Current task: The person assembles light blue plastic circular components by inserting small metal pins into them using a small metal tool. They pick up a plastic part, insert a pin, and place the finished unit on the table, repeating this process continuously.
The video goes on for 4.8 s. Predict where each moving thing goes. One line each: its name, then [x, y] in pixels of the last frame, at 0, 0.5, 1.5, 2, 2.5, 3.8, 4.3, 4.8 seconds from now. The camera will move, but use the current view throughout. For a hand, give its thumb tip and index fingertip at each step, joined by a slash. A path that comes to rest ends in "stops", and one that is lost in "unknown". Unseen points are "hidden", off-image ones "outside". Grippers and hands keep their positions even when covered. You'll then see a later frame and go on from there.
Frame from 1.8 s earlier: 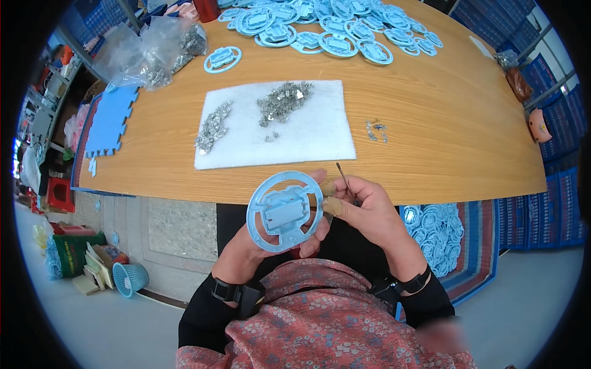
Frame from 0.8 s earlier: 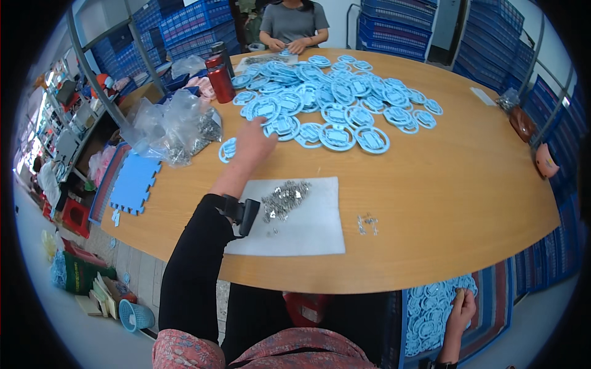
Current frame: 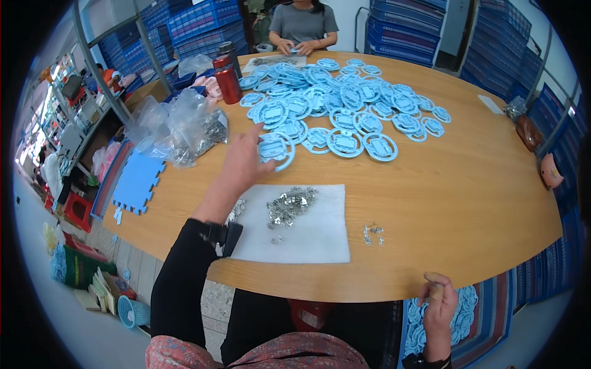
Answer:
light blue plastic wheel: [273, 151] [346, 269] [320, 296] [320, 294] [311, 290] stops
thin metal hand tool: hidden [386, 256] [385, 238] [360, 266] [345, 278] hidden hidden hidden
left hand: [270, 162]/[261, 124] [322, 283]/[346, 245] [320, 271]/[327, 269] [329, 272]/[330, 270] [313, 262]/[320, 263] [307, 265]/[319, 262] stops
right hand: [435, 283]/[426, 279] [367, 267]/[361, 261] [378, 246]/[382, 242] [349, 278]/[349, 271] [335, 284]/[334, 274] [335, 292]/[331, 276] stops

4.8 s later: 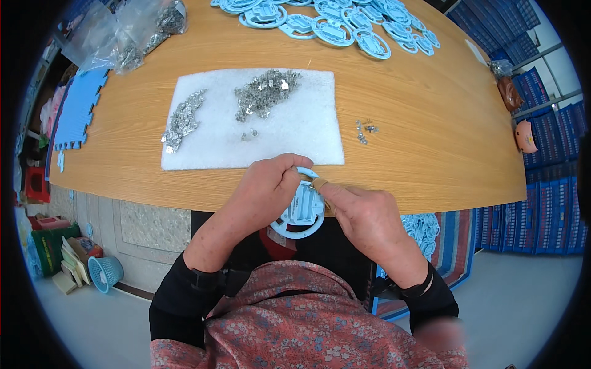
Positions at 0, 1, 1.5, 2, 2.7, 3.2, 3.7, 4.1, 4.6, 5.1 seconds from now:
light blue plastic wheel: [297, 203] [297, 203] [297, 202] [297, 198] [299, 203] [278, 203] [276, 200] [318, 197] [249, 201] [270, 202]
thin metal hand tool: hidden hidden [339, 182] [341, 183] [344, 184] [339, 197] [351, 212] [361, 224] [272, 131] [292, 157]
left hand: [290, 170]/[305, 167] [288, 169]/[302, 165] [286, 170]/[302, 168] [287, 166]/[297, 160] [288, 172]/[305, 166] [283, 184]/[307, 176] [282, 169]/[310, 167] [297, 200]/[295, 164] [241, 179]/[245, 166] [268, 166]/[270, 163]
right hand: [332, 202]/[323, 187] [330, 201]/[322, 191] [346, 197]/[341, 181] [334, 205]/[322, 182] [332, 191]/[330, 180] [331, 203]/[323, 187] [297, 227]/[289, 199] [326, 222]/[330, 206] [270, 140]/[269, 131] [283, 165]/[284, 157]

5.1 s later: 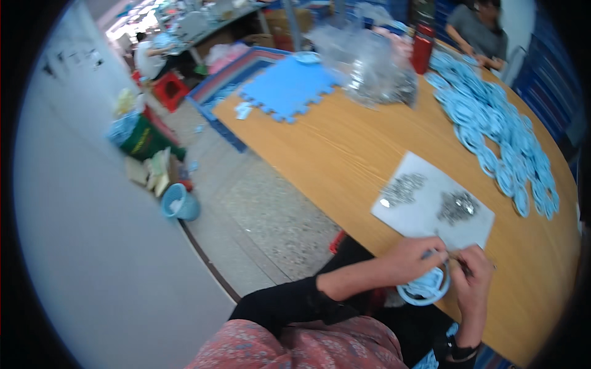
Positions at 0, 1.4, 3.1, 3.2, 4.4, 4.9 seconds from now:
light blue plastic wheel: [424, 280] [422, 267] [429, 274] [428, 278] [415, 283] [410, 288]
thin metal hand tool: [459, 261] hidden [464, 274] [464, 276] hidden [450, 251]
left hand: [442, 258]/[439, 255] [422, 264]/[428, 243] [430, 274]/[437, 250] [428, 277]/[437, 251] [425, 270]/[436, 277] [408, 279]/[421, 260]
right hand: [451, 263]/[454, 258] [457, 279]/[458, 273] [454, 274]/[452, 271] [454, 275]/[448, 273] [433, 282]/[441, 272] [440, 251]/[441, 241]

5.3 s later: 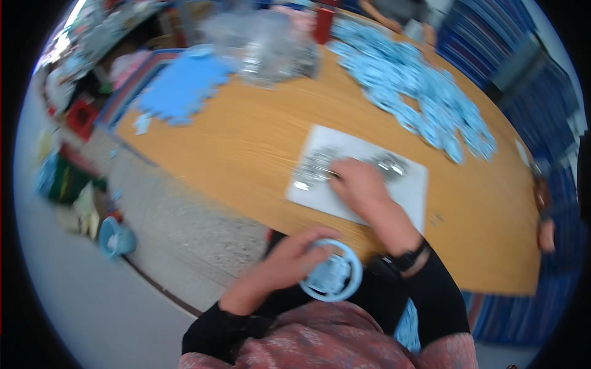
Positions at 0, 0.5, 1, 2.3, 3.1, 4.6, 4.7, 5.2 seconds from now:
light blue plastic wheel: [331, 270] [347, 240] [355, 248] [363, 241] [365, 241] [375, 254] [381, 260] [366, 250]
thin metal hand tool: [331, 173] [352, 195] [410, 215] [386, 234] [392, 230] [405, 235] [410, 238] [413, 246]
left hand: [330, 250]/[337, 240] [349, 202]/[354, 202] [364, 234]/[365, 214] [362, 243]/[366, 216] [364, 238]/[368, 219] [370, 250]/[382, 226] [370, 254]/[384, 230] [378, 246]/[389, 237]
right hand: [334, 179]/[337, 177] [355, 195]/[357, 194] [397, 228]/[403, 229] [382, 240]/[384, 231] [389, 240]/[391, 226] [401, 245]/[393, 242] [403, 248]/[396, 246] [401, 256]/[401, 252]

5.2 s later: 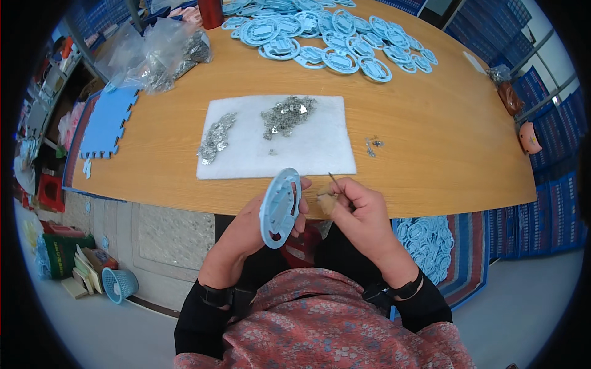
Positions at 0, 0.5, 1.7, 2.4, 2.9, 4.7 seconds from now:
light blue plastic wheel: [281, 208] [287, 216] [455, 231] hidden hidden hidden
light blue plastic wheel: [280, 47] [280, 47] [280, 47] [292, 65] [298, 68] [343, 193]
light blue plastic wheel: hidden hidden [278, 49] [263, 55] [250, 69] [250, 69]
thin metal hand tool: [337, 185] [330, 179] hidden [454, 214] [456, 214] [377, 183]
left hand: [289, 198]/[307, 184] [297, 206]/[314, 188] [278, 76]/[273, 68] [276, 84]/[274, 56] [300, 77]/[293, 49] [331, 171]/[332, 154]
right hand: [325, 201]/[326, 196] [310, 205]/[317, 205] [451, 236]/[447, 239] [447, 212]/[442, 214] [448, 213]/[444, 213] [362, 198]/[354, 196]

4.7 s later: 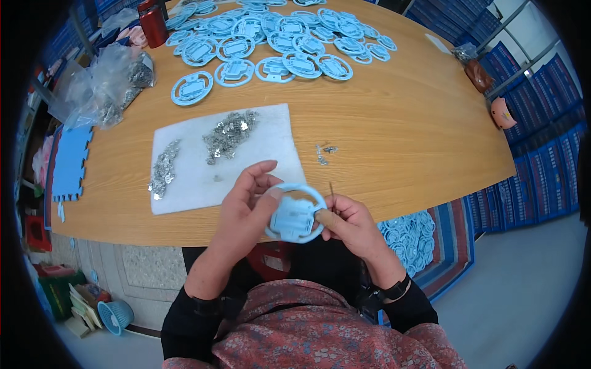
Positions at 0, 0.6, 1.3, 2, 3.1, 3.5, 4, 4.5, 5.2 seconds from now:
light blue plastic wheel: [295, 213] [283, 222] [287, 229] [303, 206] [301, 210] [303, 223] [298, 234] [272, 220] [273, 223]
thin metal hand tool: [332, 196] [342, 164] [341, 164] [338, 166] [343, 165] [344, 171] [328, 172] [309, 207] [289, 202]
small metal pin: hidden [320, 163] [329, 167] [326, 169] [331, 178] [326, 173] [315, 185] [297, 209] hidden
left hand: [278, 192]/[278, 173] [280, 201]/[283, 201] [291, 189]/[291, 200] [320, 166]/[314, 166] [325, 173]/[319, 171] [317, 181]/[315, 183] [306, 187]/[307, 190] [265, 192]/[270, 189] [275, 200]/[273, 192]
right hand: [317, 214]/[310, 212] [333, 168]/[334, 160] [339, 172]/[339, 162] [337, 174]/[338, 164] [341, 176]/[339, 175] [336, 184]/[334, 182] [320, 190]/[318, 193] [306, 218]/[308, 206] [300, 212]/[306, 204]

